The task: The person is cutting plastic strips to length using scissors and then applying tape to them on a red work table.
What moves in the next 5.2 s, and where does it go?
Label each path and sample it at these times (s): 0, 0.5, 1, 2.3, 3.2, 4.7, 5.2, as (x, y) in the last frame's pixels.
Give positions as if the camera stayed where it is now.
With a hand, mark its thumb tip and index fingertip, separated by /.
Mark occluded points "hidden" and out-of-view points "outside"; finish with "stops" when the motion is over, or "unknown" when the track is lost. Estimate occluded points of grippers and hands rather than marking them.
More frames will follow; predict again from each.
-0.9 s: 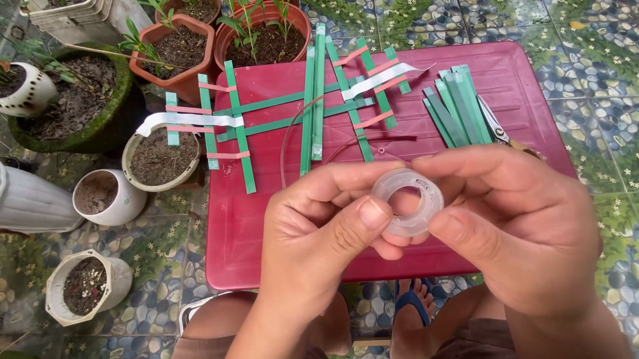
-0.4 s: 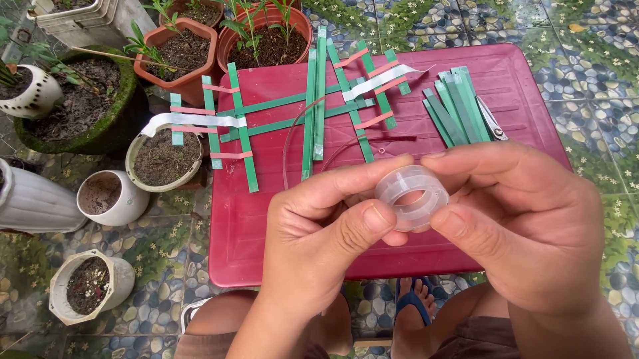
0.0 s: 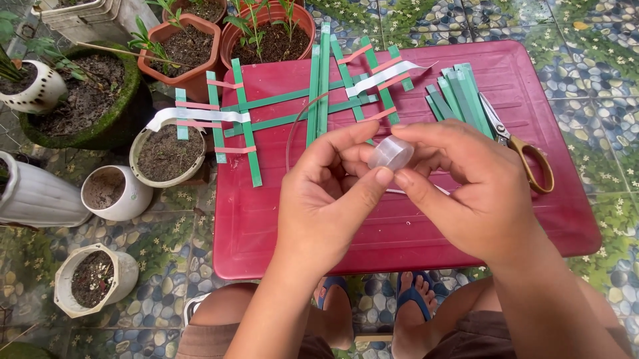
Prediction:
clear tape roll: (390, 156) (403, 154) (390, 157) (390, 181) (390, 189) (390, 190) (305, 147)
left hand: (386, 173)/(373, 128) (400, 177)/(388, 159) (376, 163)/(378, 140) (384, 174)/(383, 154) (389, 183)/(388, 158) (391, 184)/(394, 161) (293, 141)/(304, 128)
right hand: (397, 172)/(399, 132) (410, 161)/(421, 139) (390, 181)/(404, 146) (374, 207)/(397, 173) (377, 217)/(403, 182) (377, 219)/(410, 178) (440, 169)/(439, 150)

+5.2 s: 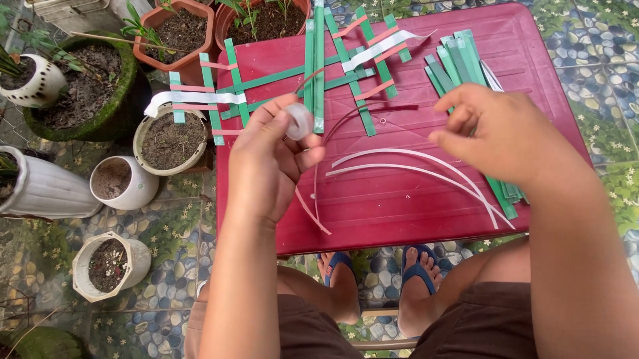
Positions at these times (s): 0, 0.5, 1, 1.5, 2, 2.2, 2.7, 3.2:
clear tape roll: (298, 121) (286, 133) (286, 128) (272, 124) (272, 124) (273, 125) (274, 126) (219, 144)
pair of curved white plastic strips: (435, 167) (435, 167) (435, 167) (435, 167) (435, 167) (419, 163) (416, 163) (412, 152)
left hand: (285, 115)/(296, 102) (305, 137)/(304, 121) (308, 120)/(307, 120) (292, 120)/(295, 118) (291, 118)/(294, 119) (293, 118)/(296, 119) (295, 119)/(295, 121) (221, 126)/(231, 134)
right hand: (436, 138)/(436, 118) (431, 134)/(425, 131) (443, 118)/(437, 111) (448, 108)/(439, 91) (410, 157)/(416, 139) (413, 173)/(415, 149) (420, 161)/(415, 162) (422, 157)/(422, 154)

